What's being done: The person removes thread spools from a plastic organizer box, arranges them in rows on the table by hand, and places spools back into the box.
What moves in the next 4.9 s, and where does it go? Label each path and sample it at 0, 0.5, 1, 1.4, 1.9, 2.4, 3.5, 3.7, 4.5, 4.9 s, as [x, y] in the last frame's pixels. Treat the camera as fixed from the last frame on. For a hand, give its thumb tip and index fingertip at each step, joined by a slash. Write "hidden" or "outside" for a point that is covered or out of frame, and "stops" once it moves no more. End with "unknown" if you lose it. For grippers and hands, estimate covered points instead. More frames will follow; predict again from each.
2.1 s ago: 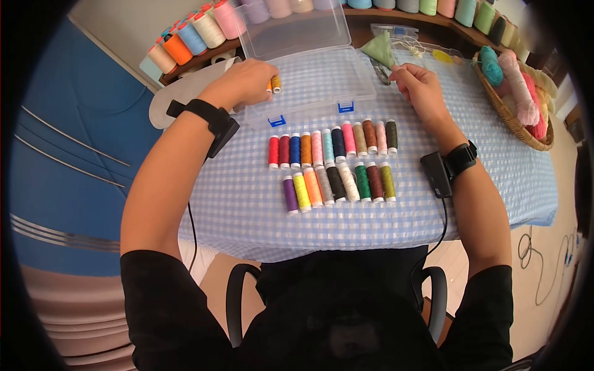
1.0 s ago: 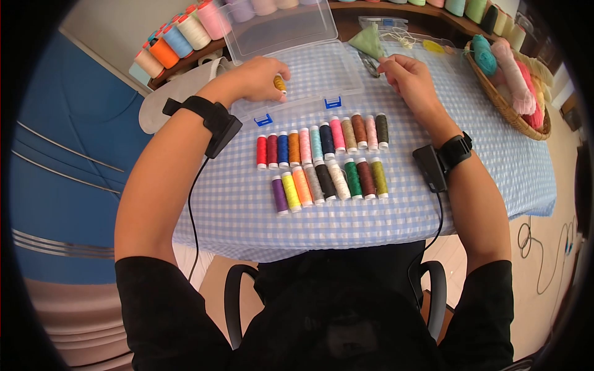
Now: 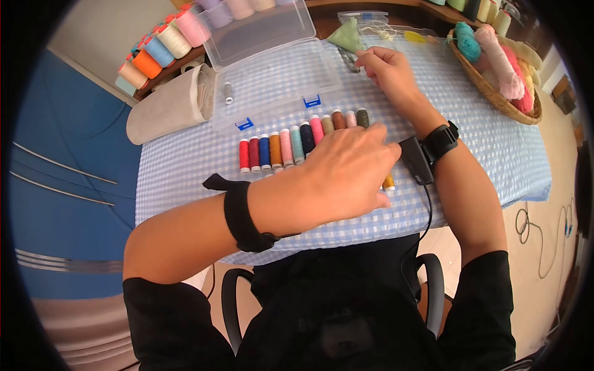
orange and mustard thread spools: [386, 181] [379, 170] [379, 170] [379, 170] [379, 170] [381, 171] [371, 170] stops
gray thread spool: [228, 92] [230, 87] [231, 83] [239, 192] [248, 196] [247, 197] [251, 197] hidden hidden hidden
tan and brown thread spools: [333, 122] [333, 122] [333, 122] [333, 122] [333, 122] [333, 122] [333, 122] [333, 122] [328, 134] [331, 140]
left hand: [375, 189]/[374, 164] [234, 96]/[231, 83] [231, 98]/[232, 82] [243, 214]/[246, 172] [264, 230]/[246, 179] [260, 222]/[249, 173] [266, 220]/[247, 177] [293, 258]/[292, 190] [287, 240]/[284, 170] [281, 230]/[275, 165]
right hand: [357, 54]/[355, 68] [356, 53]/[354, 67] [357, 53]/[355, 68] [355, 55]/[354, 69] [364, 52]/[359, 62] [387, 203]/[377, 164] [360, 196]/[355, 157] [345, 227]/[323, 168] [331, 194]/[324, 127] [323, 183]/[320, 122]

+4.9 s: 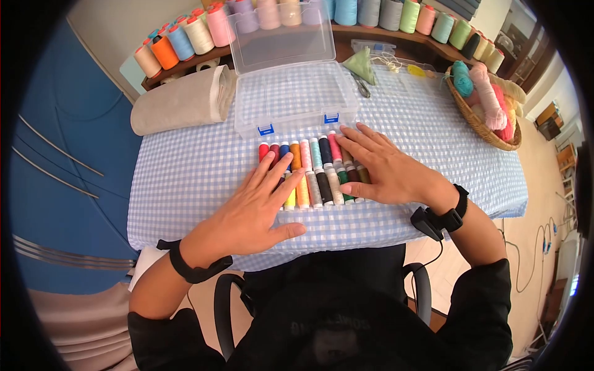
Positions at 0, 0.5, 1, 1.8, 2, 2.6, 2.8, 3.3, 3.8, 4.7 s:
pale pink and dark green thread spools: hidden hidden [370, 149] [370, 149] [371, 151] [372, 131] [370, 130] [376, 113] [324, 79] [322, 79]
left hand: [301, 231]/[299, 170] [293, 200]/[292, 143] [250, 84]/[246, 81] [257, 94]/[251, 83] unknown
right hand: [343, 189]/[341, 137] [342, 180]/[334, 135] [367, 137]/[364, 125] [363, 143]/[363, 134] [363, 141]/[367, 136] [370, 129]/[372, 117] [372, 146]/[363, 118] [376, 133]/[369, 102] [334, 92]/[330, 83] [354, 155]/[345, 127]

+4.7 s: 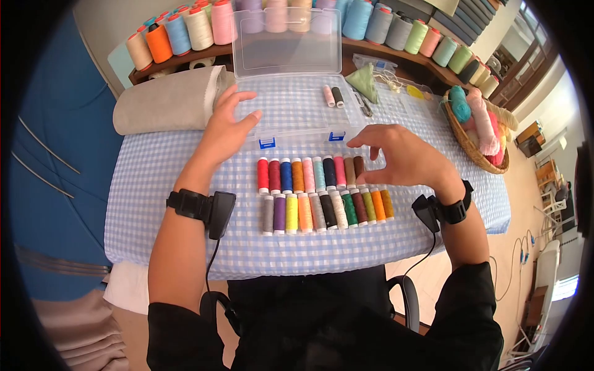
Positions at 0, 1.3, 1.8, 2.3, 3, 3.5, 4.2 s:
tan and brown thread spools: [355, 171] [369, 161] [359, 104] [342, 115] [302, 116] [317, 116] [343, 117]
right hand: [362, 178]/[353, 148] [375, 176]/[364, 144] [361, 119]/[354, 86] [356, 126]/[340, 107] [337, 118]/[307, 114] [343, 121]/[323, 125] [383, 193]/[373, 157]

